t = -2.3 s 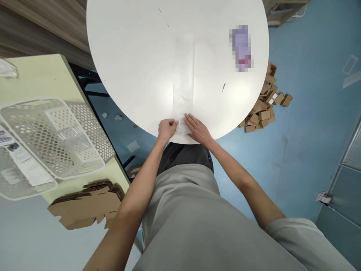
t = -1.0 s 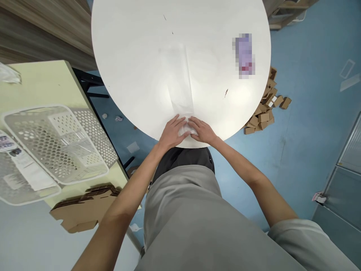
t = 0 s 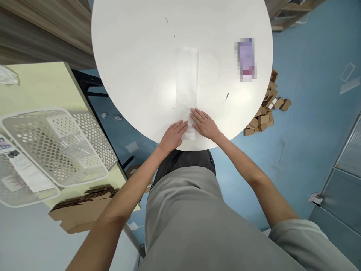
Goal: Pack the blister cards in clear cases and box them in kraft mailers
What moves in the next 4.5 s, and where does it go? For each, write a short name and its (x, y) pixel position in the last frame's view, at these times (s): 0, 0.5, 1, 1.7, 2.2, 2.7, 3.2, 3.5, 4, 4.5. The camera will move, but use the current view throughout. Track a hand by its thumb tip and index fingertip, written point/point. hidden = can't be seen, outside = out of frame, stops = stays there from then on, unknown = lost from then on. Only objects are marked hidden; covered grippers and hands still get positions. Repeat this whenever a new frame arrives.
white foam wrap bundle: (187, 93) (187, 90) (186, 85) (188, 84) (187, 82) (186, 79) (188, 82) (188, 83) (190, 75) (193, 71)
left hand: (179, 138)/(190, 126) (184, 129)/(188, 122) (186, 117)/(179, 118) (188, 116)/(192, 104) (187, 112)/(186, 103) (183, 97)/(180, 92) (183, 111)/(189, 94) (183, 112)/(188, 96) (183, 93)/(180, 94) (190, 90)/(193, 79)
right hand: (193, 124)/(188, 114) (191, 128)/(188, 120) (191, 116)/(193, 116) (189, 123)/(185, 112) (188, 112)/(187, 107) (183, 92)/(187, 87) (187, 112)/(184, 97) (186, 113)/(185, 101) (190, 90)/(190, 89) (187, 90)/(185, 82)

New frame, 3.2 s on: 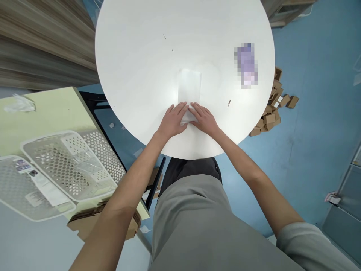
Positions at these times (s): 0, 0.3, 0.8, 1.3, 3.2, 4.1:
white foam wrap bundle: (189, 96) (189, 98) (189, 91) (190, 88) (141, 91) (142, 96)
left hand: (186, 122)/(191, 105) (186, 123)/(190, 106) (185, 105)/(182, 105) (191, 101)/(194, 90) (134, 90)/(136, 87) (149, 215)/(148, 208)
right hand: (190, 121)/(186, 107) (189, 123)/(187, 112) (191, 101)/(191, 99) (189, 101)/(186, 93) (145, 93)/(149, 93) (159, 178)/(158, 176)

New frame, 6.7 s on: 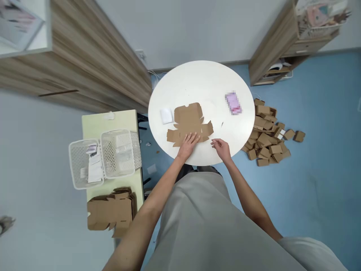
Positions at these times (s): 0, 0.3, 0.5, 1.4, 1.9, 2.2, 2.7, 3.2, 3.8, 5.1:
kraft cardboard mailer box: (190, 125) (196, 125) (196, 125) (196, 126) (197, 128) (195, 129) (195, 129) (195, 129) (196, 131) (198, 135)
left hand: (189, 144)/(200, 137) (198, 145)/(205, 139) (194, 148)/(196, 136) (187, 145)/(188, 136) (184, 141)/(185, 130) (187, 141)/(186, 134) (189, 139)/(185, 135) (186, 142)/(186, 140) (187, 142)/(187, 140) (188, 144)/(189, 142)
right hand: (212, 140)/(211, 142) (211, 140)/(210, 139) (203, 133)/(206, 127) (199, 133)/(203, 121) (202, 145)/(203, 127) (204, 145)/(201, 128) (203, 146)/(201, 129) (199, 147)/(200, 130) (212, 142)/(212, 141) (209, 141)/(209, 144)

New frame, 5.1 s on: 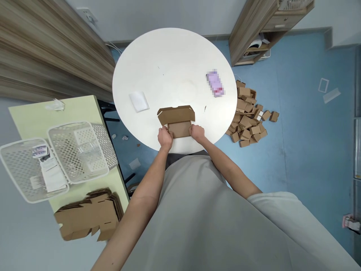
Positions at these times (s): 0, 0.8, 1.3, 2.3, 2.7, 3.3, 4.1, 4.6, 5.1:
white foam wrap bundle: (139, 101) (139, 101) (139, 99) (173, 139) (181, 128) (179, 128) (179, 127) (179, 133) (179, 133)
kraft cardboard mailer box: (178, 123) (178, 121) (178, 121) (178, 121) (179, 120) (178, 120) (177, 119) (177, 120) (178, 130)
left hand: (169, 133)/(169, 131) (145, 115)/(137, 115) (148, 105)/(133, 101) (173, 141)/(171, 135) (178, 130)/(177, 131) (177, 129)/(177, 129) (176, 129)/(175, 130) (162, 122)/(161, 117) (168, 133)/(168, 128)
right hand: (191, 128)/(192, 131) (194, 129)/(198, 139) (202, 139)/(204, 148) (175, 141)/(174, 134) (182, 128)/(185, 127) (184, 128)/(185, 130) (185, 126)/(187, 128) (189, 115)/(190, 107) (194, 131)/(188, 124)

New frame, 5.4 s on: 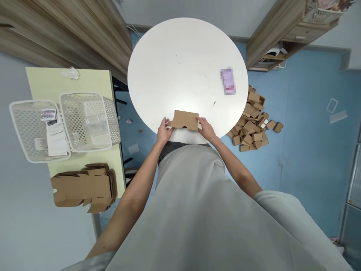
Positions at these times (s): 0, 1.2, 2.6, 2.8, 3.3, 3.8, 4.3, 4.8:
kraft cardboard mailer box: (185, 120) (187, 125) (189, 125) (189, 124) (189, 128) (190, 136) (211, 155) (240, 156)
left hand: (174, 127)/(169, 116) (175, 133)/(178, 131) (178, 125)/(176, 128) (177, 125)/(175, 123) (178, 129)/(176, 123) (177, 140)/(177, 136) (197, 157)/(197, 151) (225, 155)/(226, 149)
right hand: (198, 128)/(196, 117) (199, 133)/(198, 131) (201, 123)/(201, 129) (201, 123)/(201, 128) (200, 128)/(201, 122) (201, 141)/(202, 136) (220, 165)/(221, 159) (243, 167)/(241, 160)

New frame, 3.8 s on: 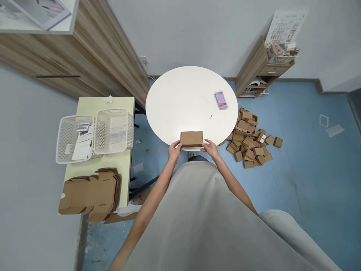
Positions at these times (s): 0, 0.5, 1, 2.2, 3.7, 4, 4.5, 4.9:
kraft cardboard mailer box: (191, 139) (210, 154) (236, 154) hidden hidden hidden hidden hidden
left hand: (181, 143)/(181, 141) (198, 159)/(198, 154) (224, 154)/(224, 150) (241, 151)/(236, 147) (140, 152)/(142, 149) (119, 148)/(120, 146) (116, 141)/(115, 132) (116, 138)/(110, 131)
right hand: (201, 143)/(202, 140) (220, 164)/(221, 160) (242, 166)/(240, 161) (246, 150)/(244, 149) (152, 139)/(157, 139) (150, 132)/(153, 133) (147, 128)/(152, 129) (136, 129)/(144, 129)

